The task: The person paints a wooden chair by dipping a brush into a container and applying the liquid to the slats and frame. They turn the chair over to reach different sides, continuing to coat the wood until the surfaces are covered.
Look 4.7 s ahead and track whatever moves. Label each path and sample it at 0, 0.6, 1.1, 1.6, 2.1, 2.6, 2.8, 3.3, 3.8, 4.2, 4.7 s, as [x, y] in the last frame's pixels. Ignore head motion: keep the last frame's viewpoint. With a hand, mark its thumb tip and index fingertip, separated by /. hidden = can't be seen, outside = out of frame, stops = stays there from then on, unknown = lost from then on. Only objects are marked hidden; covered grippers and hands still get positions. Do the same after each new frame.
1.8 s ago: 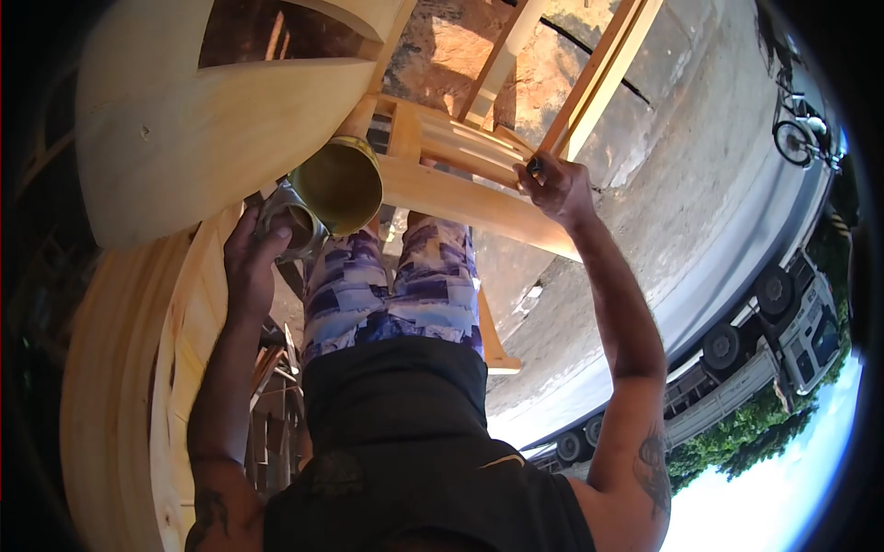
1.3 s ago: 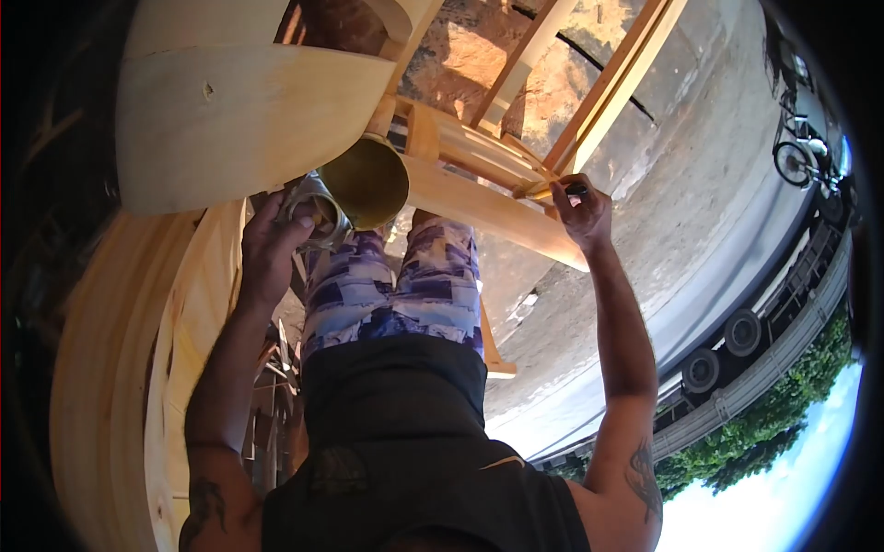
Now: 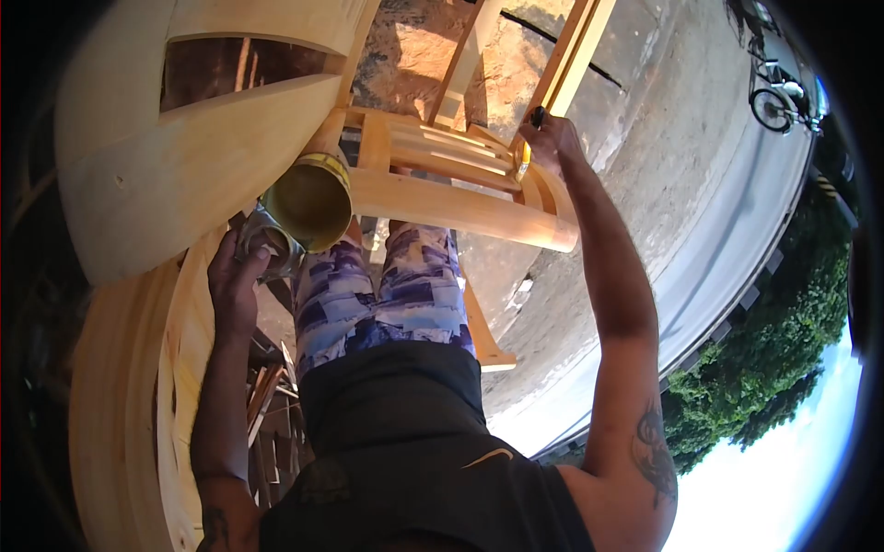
yellow paintbrush with black tip: [526, 146] [530, 147] [436, 129] [459, 135] [430, 120] [540, 162] [531, 142] [496, 151] [485, 139] [486, 140] [488, 151]
right hand: [523, 127]/[531, 132] [523, 122]/[528, 126] [457, 110]/[450, 113] [469, 125]/[471, 125] [420, 117]/[427, 113] [551, 134]/[553, 140] [525, 132]/[539, 130] [489, 153]/[500, 148] [472, 128]/[483, 119] [477, 136]/[486, 133] [475, 129]/[484, 130]

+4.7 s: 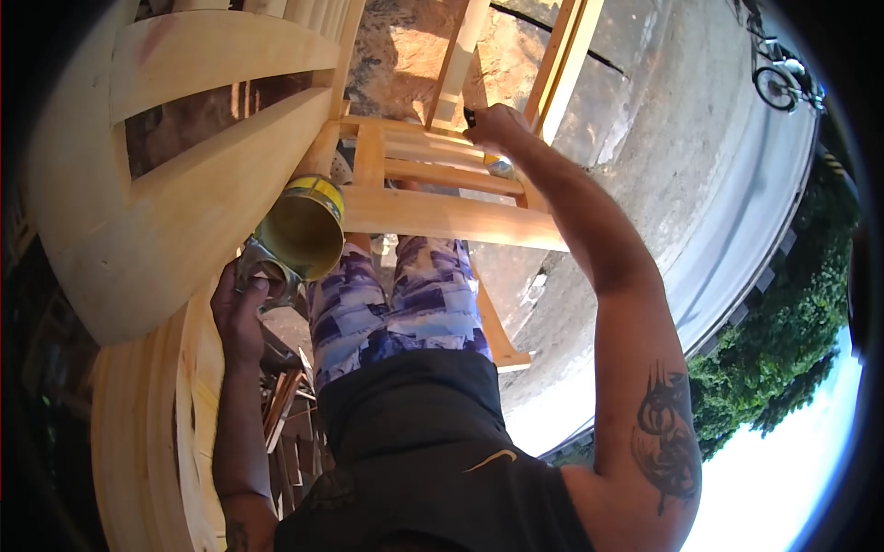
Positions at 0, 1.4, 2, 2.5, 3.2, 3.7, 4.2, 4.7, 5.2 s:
green and yellow paint can with metal handle: [301, 229] [303, 231] [301, 231] [292, 233] [276, 242] stops
yellow paintbrush with black tip: [490, 153] [509, 184] [515, 139] [487, 119] [451, 120] [440, 128] [459, 105] [452, 128] [439, 123]
left hand: [259, 282]/[257, 250] [257, 280]/[253, 251] [256, 284]/[251, 248] [247, 286]/[237, 248] [228, 293]/[223, 266] [230, 298]/[224, 271] [223, 298]/[216, 274] stops
right hand: [475, 132]/[485, 131] [487, 156]/[498, 153] [501, 108]/[514, 104] [476, 101]/[486, 99] [448, 122]/[450, 118] [441, 130]/[441, 127] [441, 95]/[456, 89] [446, 123]/[446, 121] [440, 120]/[442, 118]

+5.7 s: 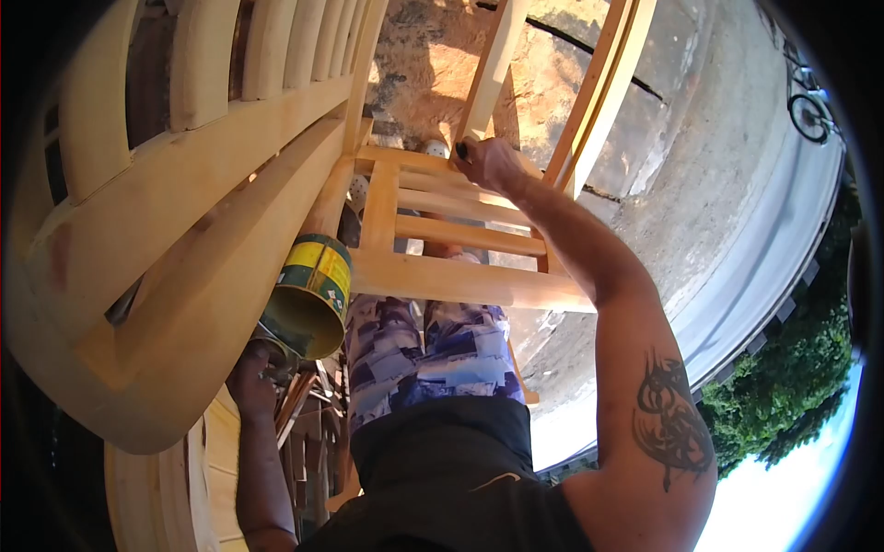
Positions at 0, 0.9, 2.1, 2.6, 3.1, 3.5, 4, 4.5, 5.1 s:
green and yellow paint can with metal handle: [308, 297] [307, 297] [304, 294] [299, 295] [292, 295] stops
yellow paintbrush with black tip: [463, 155] [445, 144] [434, 150] [447, 150] [432, 147] [453, 153] [446, 164] [442, 164] [436, 164]
right hand: [456, 158]/[467, 151] [434, 131]/[452, 135] [438, 134]/[439, 147] [455, 133]/[451, 145] [445, 128]/[447, 140] [469, 123]/[471, 136] [451, 146]/[452, 163] [464, 142]/[458, 157] [454, 145]/[451, 158]

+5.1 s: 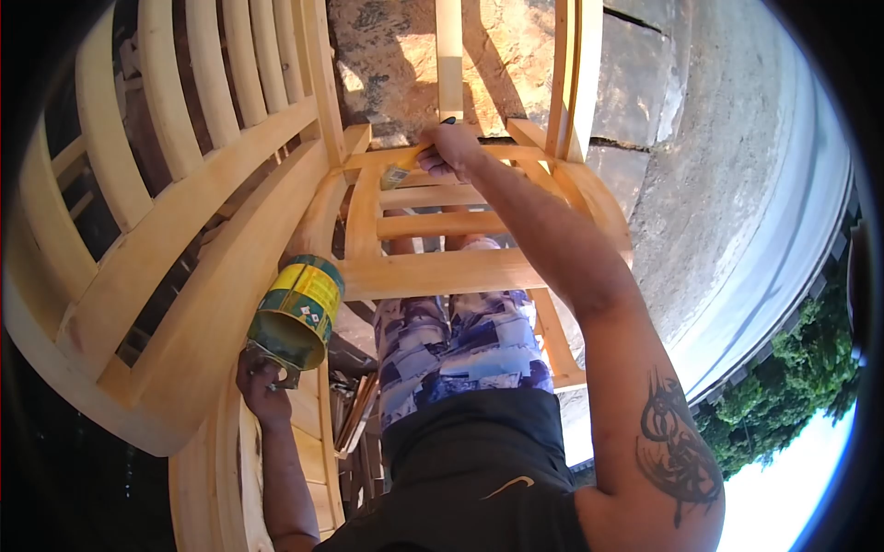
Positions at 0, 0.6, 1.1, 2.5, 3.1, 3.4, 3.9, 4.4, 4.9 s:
green and yellow paint can with metal handle: [296, 313] [297, 313] [300, 314] [298, 314] [298, 314] [299, 314] [299, 312] [300, 310] [314, 356]
yellow paintbrush with black tip: [412, 159] [405, 141] [438, 175] [425, 180] [419, 194] [434, 195] [411, 189] [450, 134] [580, 256]
left hand: [266, 370]/[257, 347] [266, 373]/[258, 346] [267, 373]/[262, 349] [268, 373]/[260, 347] [267, 371]/[260, 343] [267, 372]/[260, 345] [266, 371]/[260, 345] [268, 368]/[262, 340] [287, 418]/[281, 397]
right hand: [424, 135]/[424, 148] [424, 110]/[424, 122] [467, 161]/[458, 155] [445, 170]/[440, 165] [436, 182]/[432, 177] [451, 183]/[445, 180] [425, 180]/[429, 175] [474, 114]/[474, 111] [615, 268]/[614, 251]

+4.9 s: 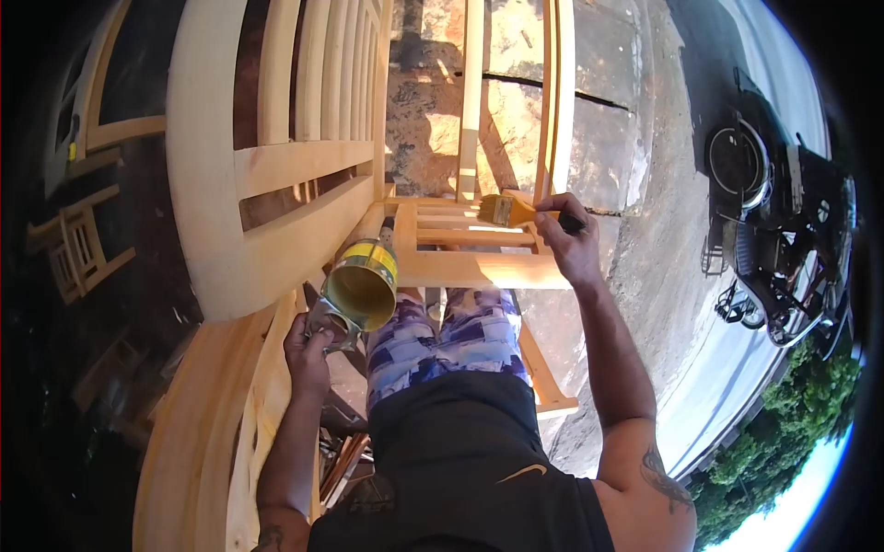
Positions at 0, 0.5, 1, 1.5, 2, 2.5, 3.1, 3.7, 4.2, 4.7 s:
green and yellow paint can with metal handle: [360, 287] [419, 359] [429, 412] [435, 408] [426, 408] [410, 408] [389, 414] [387, 395] [362, 356] [364, 356]
yellow paintbrush with black tip: [521, 213] [507, 489] [519, 549] [458, 490] [442, 450] [465, 464] [516, 449] [515, 414] [515, 342] [428, 278]
left hand: [326, 334]/[326, 317] [384, 392]/[386, 374] [390, 438]/[392, 417] [396, 433]/[395, 409] [397, 436]/[399, 413] [371, 433]/[371, 410] [353, 434]/[354, 416] [350, 420]/[350, 395] [332, 388]/[329, 369] [344, 398]/[339, 387]
right hand: [539, 215]/[539, 211] [526, 494]/[534, 484] [540, 551]/[556, 544] [490, 492]/[484, 500] [453, 447]/[436, 451] [502, 478]/[509, 454] [566, 465]/[570, 443] [563, 427]/[565, 403] [574, 350]/[556, 337] [465, 277]/[458, 264]

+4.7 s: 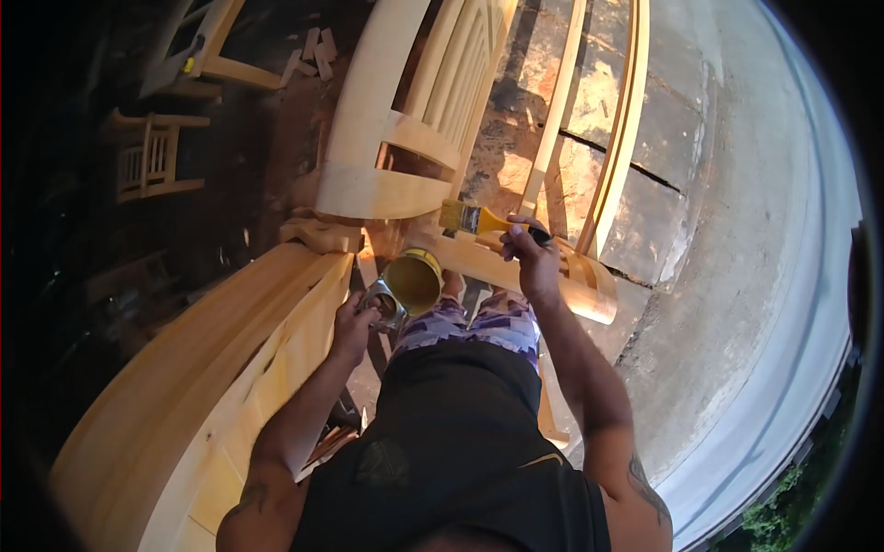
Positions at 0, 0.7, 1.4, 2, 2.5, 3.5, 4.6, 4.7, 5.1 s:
green and yellow paint can with metal handle: [410, 282] [376, 296] [351, 281] stops
yellow paintbrush with black tip: [488, 222] [479, 216] [398, 232] [469, 222] [370, 238] [416, 197] [394, 196] [435, 202] [415, 217]
left hand: [377, 312]/[377, 301] [347, 326]/[347, 315] [319, 312]/[321, 299] stops
right hand: [515, 227]/[512, 220] [499, 220]/[496, 217] [424, 237]/[424, 227] [483, 221]/[483, 220] [388, 238]/[395, 235] [421, 191]/[429, 186] [419, 191]/[419, 192] [456, 193]/[455, 196] [444, 217]/[442, 216]

